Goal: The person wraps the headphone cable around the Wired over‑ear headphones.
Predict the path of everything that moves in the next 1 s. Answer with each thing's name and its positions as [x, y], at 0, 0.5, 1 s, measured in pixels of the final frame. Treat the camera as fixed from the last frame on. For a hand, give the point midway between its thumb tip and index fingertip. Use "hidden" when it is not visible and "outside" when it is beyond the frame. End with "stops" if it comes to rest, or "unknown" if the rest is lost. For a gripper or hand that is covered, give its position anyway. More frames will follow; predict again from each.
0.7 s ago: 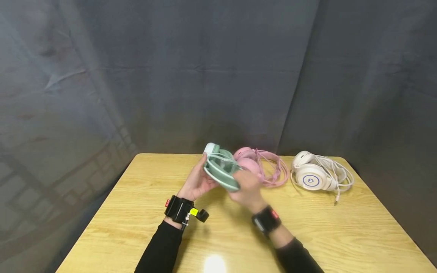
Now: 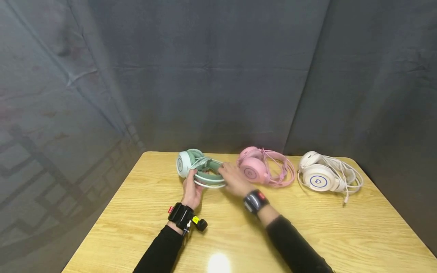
right hand: [223, 181] [220, 171] unknown

